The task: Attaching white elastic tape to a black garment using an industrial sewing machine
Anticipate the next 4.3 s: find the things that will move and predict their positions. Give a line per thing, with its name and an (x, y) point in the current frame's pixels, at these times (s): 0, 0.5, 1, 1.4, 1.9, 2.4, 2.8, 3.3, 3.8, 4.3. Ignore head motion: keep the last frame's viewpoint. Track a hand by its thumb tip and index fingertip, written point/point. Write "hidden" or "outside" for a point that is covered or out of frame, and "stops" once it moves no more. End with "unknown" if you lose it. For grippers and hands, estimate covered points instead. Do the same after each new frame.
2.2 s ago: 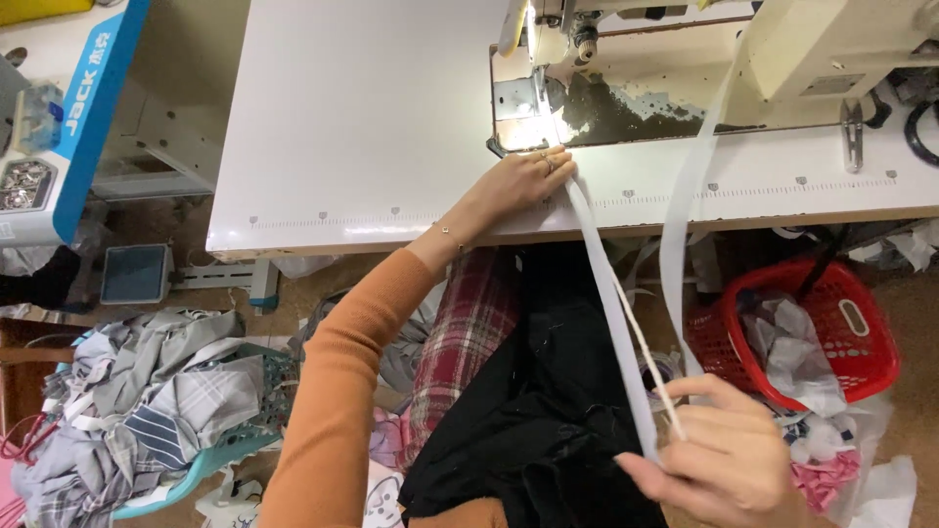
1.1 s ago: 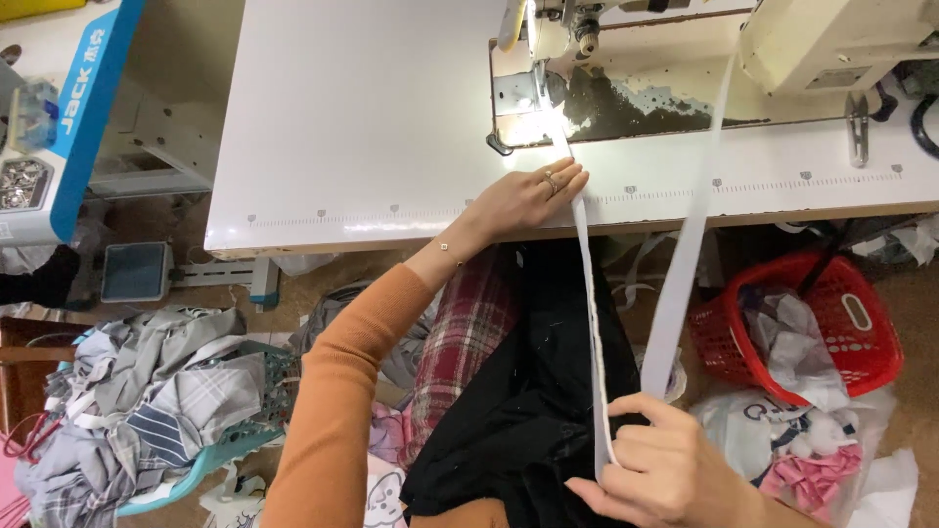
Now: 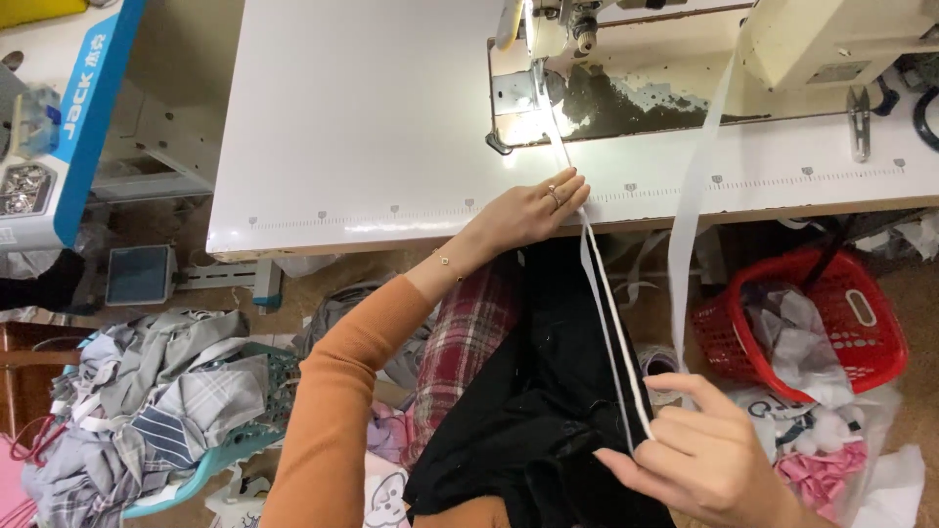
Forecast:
white fabric tape: (599, 301) (666, 329) (607, 294) (612, 270) (530, 116) (544, 122) (548, 114) (552, 118) (558, 132) (549, 127)
thin white cord: (618, 326) (725, 368) (632, 304) (592, 227) hidden hidden hidden hidden hidden hidden
left hand: (558, 199)/(587, 187) (557, 171)/(577, 162) (544, 129)/(566, 118) (488, 63)/(506, 45) (506, 63)/(520, 50) (547, 88)/(530, 47) (556, 79)/(532, 33) (552, 77)/(525, 18) (552, 79)/(508, 52) (524, 85)/(533, 58)
right hand: (597, 450)/(663, 473) (719, 522)/outside (634, 403)/(649, 366) (533, 118)/(554, 106) (531, 134)/(533, 124) (548, 141)/(542, 132) (553, 137)/(547, 128) (556, 139)/(561, 118) (561, 160)/(569, 148) (553, 155)/(564, 156)

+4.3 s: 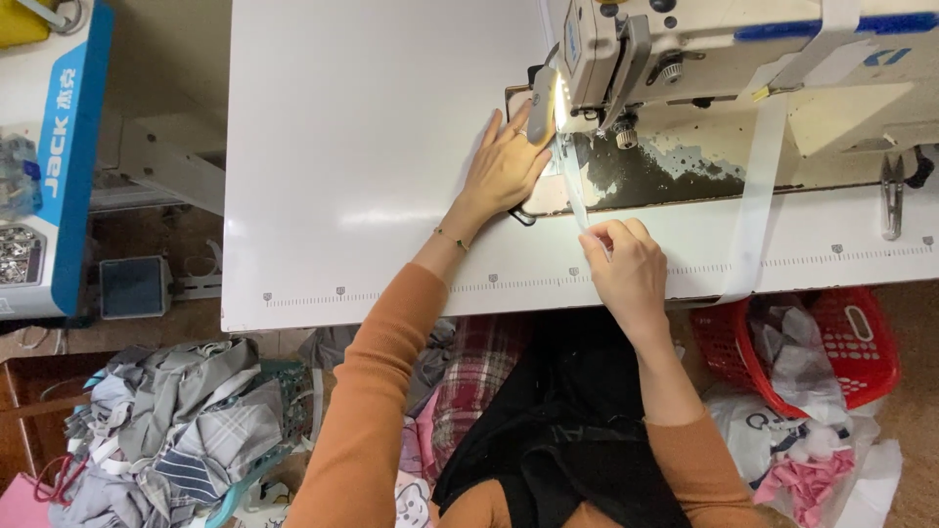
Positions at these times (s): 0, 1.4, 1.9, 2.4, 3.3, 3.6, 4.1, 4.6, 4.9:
white fabric tape: (580, 208) (579, 170) (578, 169) (576, 208) (607, 285) (612, 330) (671, 362) (620, 322) (685, 380)
thin white cord: hidden hidden hidden hidden hidden (638, 414) (726, 430) (645, 407) (734, 424)
left hand: (549, 153)/(559, 122) (577, 158)/(564, 118) (578, 157)/(558, 110) (577, 165)/(549, 119) (555, 215)/(576, 201) (579, 228)/(598, 221) (569, 186)/(586, 182) (573, 221)/(603, 221) (576, 207)/(599, 192)
right hand: (584, 239)/(594, 237) (576, 185)/(572, 176) (572, 188)/(573, 177) (577, 231)/(594, 228) (613, 378)/(626, 390) (610, 502)/(682, 522) outside outside outside

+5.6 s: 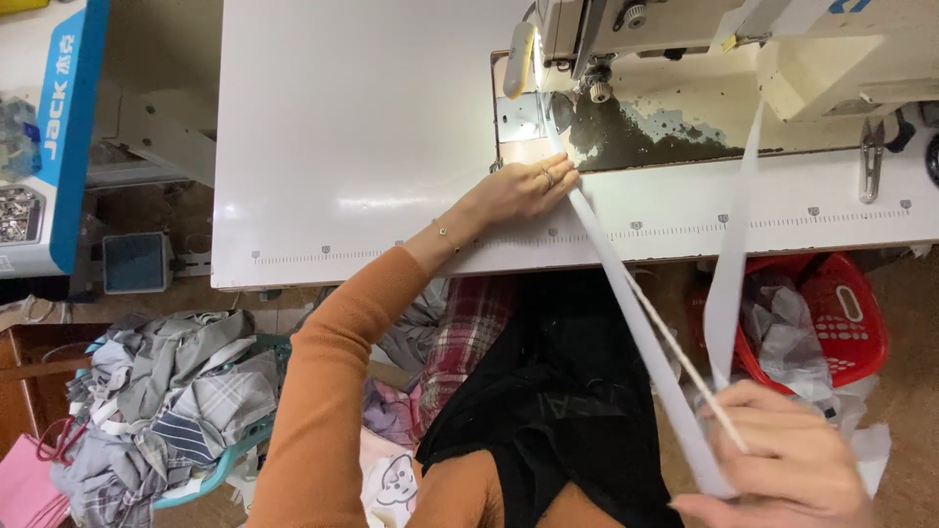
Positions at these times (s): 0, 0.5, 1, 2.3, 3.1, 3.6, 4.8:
white fabric tape: (641, 326) (595, 272) (594, 274) (688, 240) (583, 288) (610, 304) (596, 261)
thin white cord: (679, 352) (613, 347) (616, 359) hidden (603, 358) (642, 333) (629, 296)
left hand: (551, 176)/(580, 176) (556, 183)/(583, 179) (543, 174)/(585, 176) (548, 141)/(571, 134) (569, 196)/(588, 188) (559, 182)/(588, 182) (559, 172)/(576, 159)
right hand: (657, 500)/(740, 493) (590, 454)/(653, 468) (593, 459)/(658, 483) (740, 325)/(769, 322) (576, 429)/(631, 444) (628, 427)/(692, 444) (605, 346)/(655, 369)

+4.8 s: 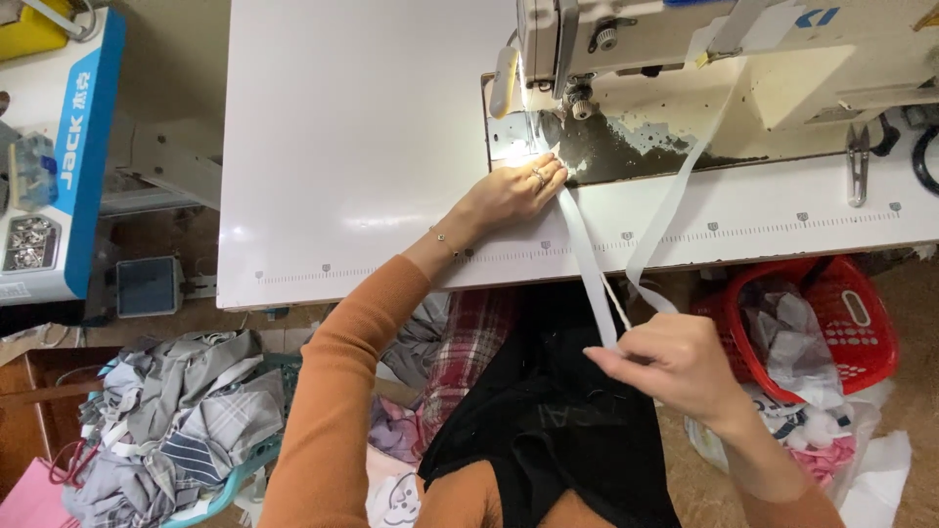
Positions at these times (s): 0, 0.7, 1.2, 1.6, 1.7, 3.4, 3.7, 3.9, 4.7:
white fabric tape: (591, 271) (581, 261) (574, 245) (579, 273) (579, 273) (579, 273) (579, 273) (598, 273) (623, 311)
thin white cord: (616, 304) (613, 259) (660, 256) (646, 290) (629, 291) (600, 242) (598, 248) (604, 244) (671, 368)
left hand: (547, 185)/(562, 172) (560, 225)/(580, 200) (687, 374)/(685, 356) (667, 376)/(676, 377) (650, 369)/(656, 369) (631, 316)/(636, 291) (586, 293)/(585, 286) (608, 294)/(604, 285) (609, 324)/(614, 328)
right hand: (590, 352)/(640, 374) (596, 299)/(634, 324) (635, 312)/(661, 327) outside outside unknown

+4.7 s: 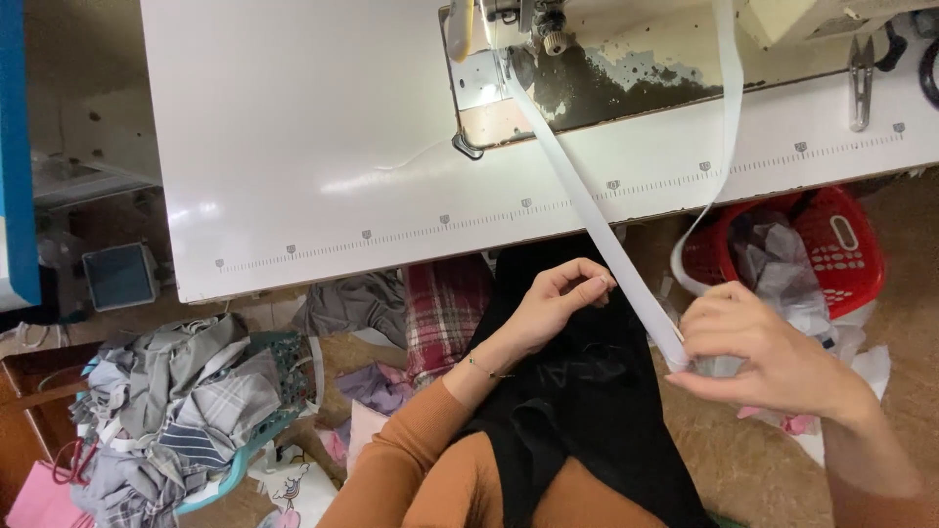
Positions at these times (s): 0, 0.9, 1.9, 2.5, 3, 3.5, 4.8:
white fabric tape: (616, 264) (577, 308) (577, 292) (627, 305) (573, 290) (612, 328) (584, 275)
thin white cord: (672, 326) (599, 390) (603, 380) (678, 366) (592, 366) (648, 390) (621, 354)
left hand: (603, 283)/(608, 287) (541, 191)/(552, 181) (539, 184)/(557, 178) (502, 126)/(536, 119) (531, 177)/(557, 173) (538, 166)/(550, 156) (528, 154)/(552, 146)
right hand: (669, 386)/(695, 384) (587, 481)/(636, 505) (593, 494)/(657, 519) (653, 517)/outside (563, 490)/(629, 516) outside (601, 488)/(668, 508)

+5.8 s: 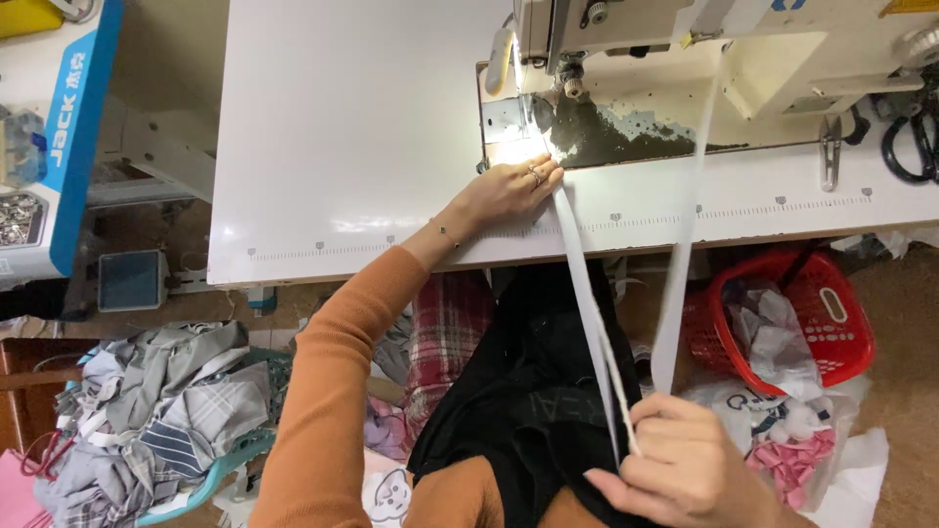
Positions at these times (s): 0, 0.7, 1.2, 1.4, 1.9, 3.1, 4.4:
white fabric tape: (588, 311) (608, 321) (586, 299) (587, 293) (697, 275) (595, 287) (577, 299)
thin white cord: (616, 378) (645, 372) (610, 348) (616, 345) (755, 287) (621, 309) (589, 356)
left hand: (542, 182)/(564, 172) (525, 170)/(560, 164) (543, 189)/(562, 174) (540, 183)/(562, 176) (519, 150)/(554, 144) (514, 152)/(555, 143) (535, 174)/(562, 165)
right hand: (592, 465)/(652, 479) (621, 475)/(689, 492) (594, 443)/(658, 465) (590, 449)/(647, 467) (795, 387)/(785, 407) (614, 427)/(671, 442) (570, 434)/(626, 442)

